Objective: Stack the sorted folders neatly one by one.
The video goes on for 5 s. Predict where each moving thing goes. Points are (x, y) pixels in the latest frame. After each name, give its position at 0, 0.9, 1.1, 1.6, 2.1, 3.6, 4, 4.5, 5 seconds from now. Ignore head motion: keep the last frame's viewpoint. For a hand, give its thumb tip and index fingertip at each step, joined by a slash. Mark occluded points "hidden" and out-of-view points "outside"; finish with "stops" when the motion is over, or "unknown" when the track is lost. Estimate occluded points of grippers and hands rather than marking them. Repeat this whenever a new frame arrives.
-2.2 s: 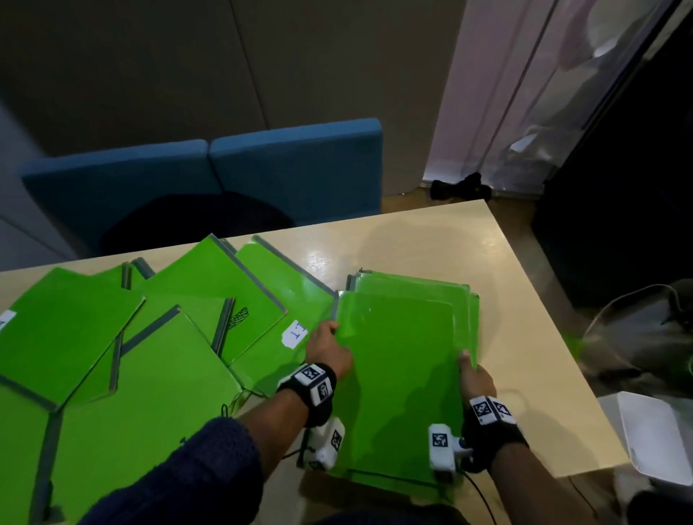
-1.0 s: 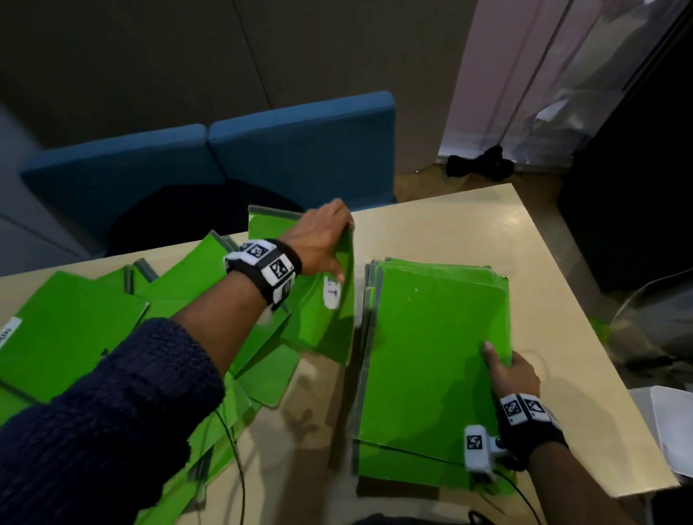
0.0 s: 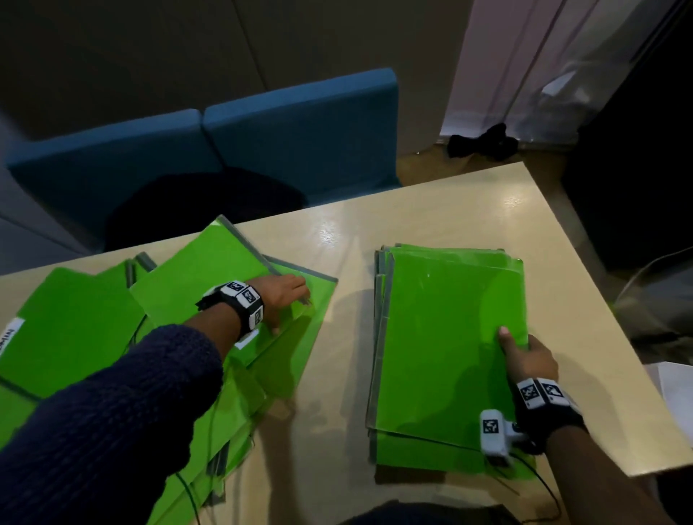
stack of green folders: (449, 357) (449, 363) (453, 380) (457, 346) (412, 363) (420, 354) (421, 354) (427, 360) (426, 360)
green folder labelled I.T: (211, 287) (324, 278) (383, 278) (362, 399) (406, 373) (417, 365) (419, 364) (425, 369) (425, 371)
plain green folder with grey spine: (222, 417) (222, 417) (222, 417) (222, 417) (222, 417) (168, 458) (224, 376) (271, 339) (247, 341)
left hand: (276, 335)/(306, 297) (352, 189)/(344, 173) (378, 177)/(361, 160) (359, 301)/(345, 299) (363, 343)/(320, 296) (205, 410)/(191, 351) (269, 311)/(267, 272) (297, 313)/(310, 270) (282, 298)/(298, 265)
right hand: (504, 328)/(513, 339) (503, 329)/(504, 341) (500, 332)/(503, 342) (501, 335)/(502, 344) (462, 328)/(466, 335) (457, 335)/(467, 336) (457, 334)/(465, 337) (465, 335)/(474, 333) (465, 336)/(474, 335)

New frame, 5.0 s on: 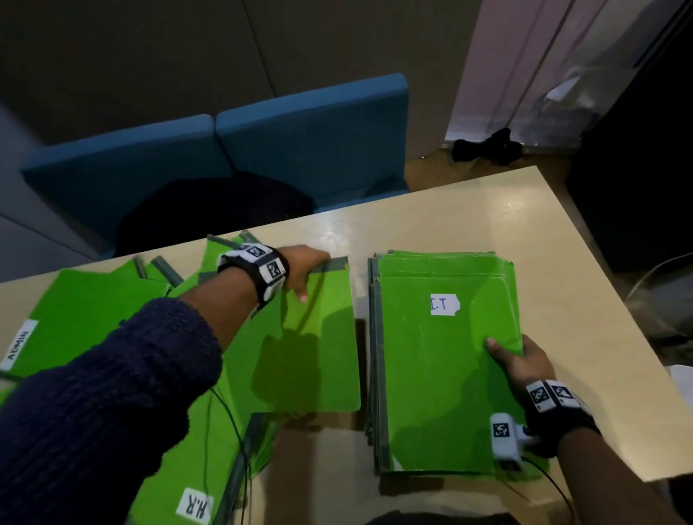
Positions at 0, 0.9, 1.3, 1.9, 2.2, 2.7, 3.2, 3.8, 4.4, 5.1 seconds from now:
stack of green folders: (446, 363) (444, 365) (438, 363) (442, 363) (441, 362) (438, 365) (437, 365) (440, 369) (433, 392) (365, 362)
plain green folder with grey spine: (290, 341) (476, 415) (446, 392) (437, 386) (435, 379) (430, 371) (430, 373) (442, 388) hidden hidden
green folder labelled H.R: (189, 460) (189, 460) (189, 460) (225, 451) (255, 352) (252, 326) (251, 320) (336, 263) (437, 428) (329, 401)
left hand: (305, 300)/(318, 268) (384, 313)/(349, 277) (321, 343)/(324, 301) (262, 387)/(293, 349) (276, 296)/(297, 262) (291, 337)/(322, 289) (297, 313)/(319, 282) (316, 190)/(314, 181) (360, 351)/(349, 351) (119, 407)/(109, 398)
right hand: (486, 338)/(494, 338) (507, 325)/(498, 342) (477, 341)/(489, 339) (478, 339)/(490, 339) (473, 341)/(489, 340) (475, 340)/(489, 338) (474, 339)/(490, 339) (481, 338)/(490, 340) (470, 353)/(482, 350) (389, 339)/(415, 322)

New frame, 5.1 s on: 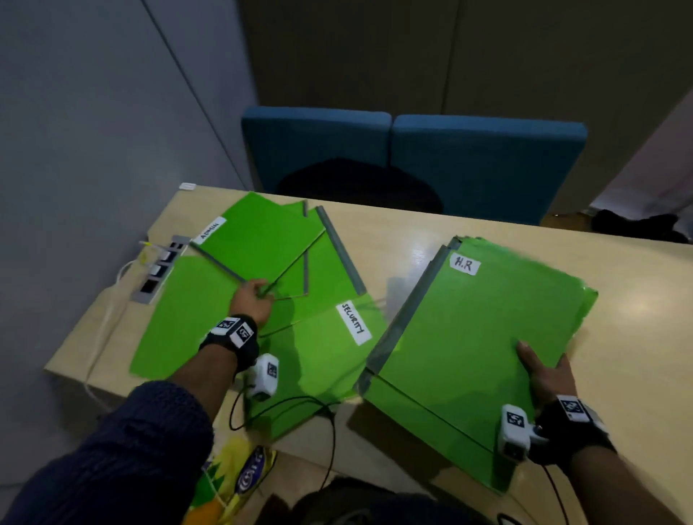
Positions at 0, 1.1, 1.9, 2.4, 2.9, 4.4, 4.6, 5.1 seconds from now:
stack of green folders: (476, 352) (456, 344) (451, 340) (452, 343) (451, 342) (482, 355) (449, 352) (442, 351)
green folder labelled H.R: (471, 346) (442, 334) (441, 328) (439, 329) (437, 327) (496, 319) hidden hidden
plain green folder with grey spine: (184, 319) (224, 360) (299, 222) (270, 249) (269, 249) (392, 314) (419, 340) (414, 343)
green folder labelled ADMIN: (258, 240) (258, 240) (258, 240) (258, 240) (232, 218) (408, 241) (440, 264) (453, 272)
darker green folder with grey spine: (292, 265) (292, 265) (292, 265) (292, 265) (292, 265) (292, 265) (292, 265) (262, 248)
left hand: (272, 296)/(265, 287) (262, 367)/(300, 341) (250, 209)/(258, 217) (252, 265)/(232, 268) (247, 274)/(239, 258) (369, 297)/(355, 274) (395, 310)/(373, 282) (260, 283)/(303, 267)
right hand: (518, 335)/(537, 340) (495, 334)/(513, 345) (484, 327)/(506, 341) (490, 332)/(503, 344) (489, 332)/(504, 341) (498, 341)/(515, 356) (499, 329)/(512, 354) (479, 338)/(501, 353)

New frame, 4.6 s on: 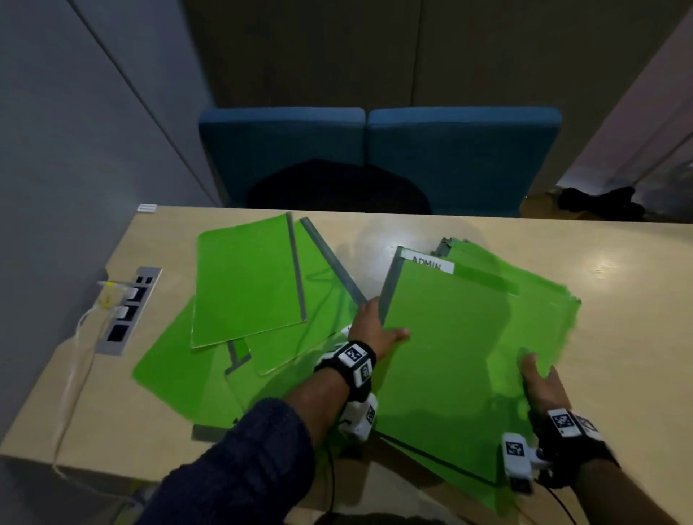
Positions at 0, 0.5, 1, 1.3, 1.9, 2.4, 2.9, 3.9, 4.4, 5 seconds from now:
stack of green folders: (471, 366) (462, 365) (463, 366) (459, 366) (458, 368) (457, 366) (482, 374) (465, 370) (470, 368) (471, 368)
plain green folder with grey spine: (455, 370) (445, 370) (447, 372) (447, 372) (446, 372) (445, 371) (468, 388) hidden hidden hidden
green folder labelled ADMIN: (449, 273) (460, 277) (463, 273) (463, 273) (465, 273) (466, 271) (464, 273) (460, 276) (455, 278) (454, 281)
darker green folder with grey spine: (249, 281) (247, 271) (268, 256) (285, 263) (304, 292) (296, 302) (423, 306) (478, 387) (466, 400) (465, 407)
green folder labelled SECURITY: (307, 420) (307, 420) (307, 420) (307, 420) (307, 420) (307, 420) (307, 420) (323, 393) (307, 401) (312, 379)
left hand: (410, 329)/(379, 299) (253, 315)/(298, 290) (315, 325)/(350, 284) (325, 313)/(361, 280) (333, 335)/(354, 296) (318, 310)/(320, 289) (368, 219)/(360, 220) (319, 355)/(277, 334) (272, 353)/(261, 362) (280, 371)/(258, 382)
right hand: (528, 340)/(533, 359) (505, 351)/(521, 357) (509, 359)/(519, 359) (508, 357)/(516, 357) (509, 355)/(519, 355) (510, 357)/(520, 359) stops

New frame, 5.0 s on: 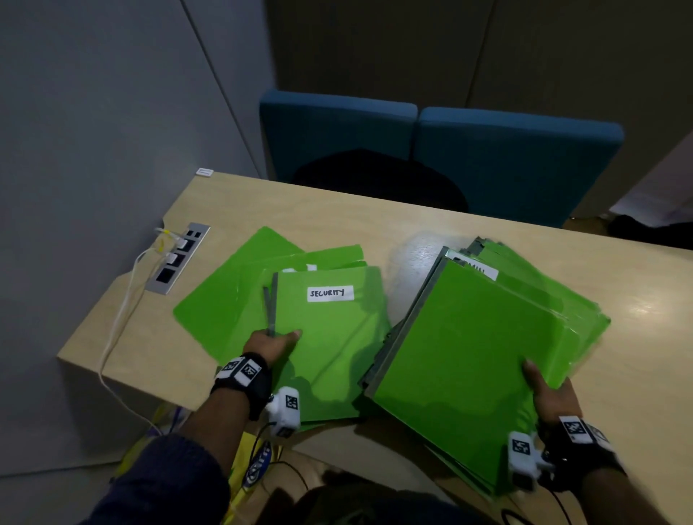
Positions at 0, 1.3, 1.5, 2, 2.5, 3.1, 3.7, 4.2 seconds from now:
green folder labelled SECURITY: (327, 346) (468, 349) (474, 357) stops
plain light green folder: (251, 314) (251, 314) (251, 314) (305, 340) (306, 341) (297, 305) (316, 299) (303, 227)
left hand: (300, 331)/(278, 339) (418, 338)/(404, 292) (421, 347)/(405, 299) (243, 360)/(200, 402) (274, 353)/(211, 377) (265, 323)/(212, 358) (287, 323)/(234, 340) (252, 213)/(240, 207)

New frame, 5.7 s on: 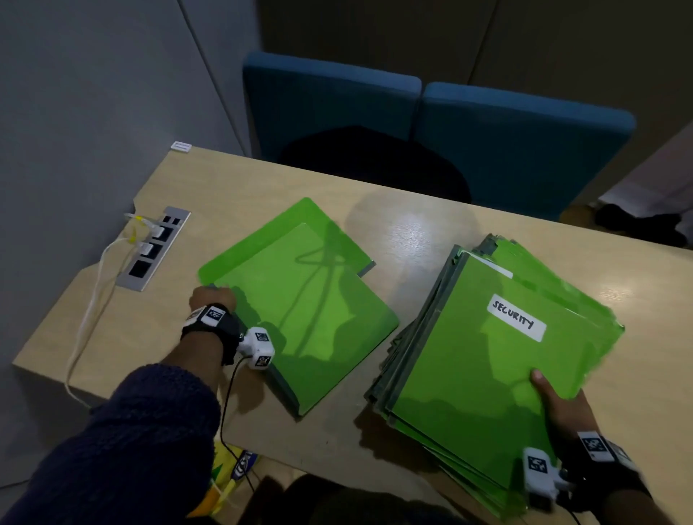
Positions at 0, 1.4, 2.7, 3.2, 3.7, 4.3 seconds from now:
stack of green folders: (489, 370) (493, 367) (491, 370) (487, 371) (487, 373) (536, 309)
plain light green folder: (305, 316) (320, 299) (340, 286) (397, 189) (480, 374) (511, 347)
plain darker green folder: (284, 238) (267, 255) (325, 212) (361, 305) hidden hidden
left hand: (230, 293)/(216, 297) (238, 299)/(224, 310) (287, 276)/(263, 278) (333, 133)/(315, 109) (440, 296)/(422, 294) (472, 310)/(448, 280)
right hand: (536, 367)/(542, 365) (534, 365)/(538, 363) (538, 367)/(542, 362) (541, 372)/(547, 368) (546, 365)/(547, 370) (573, 355)/(629, 312)

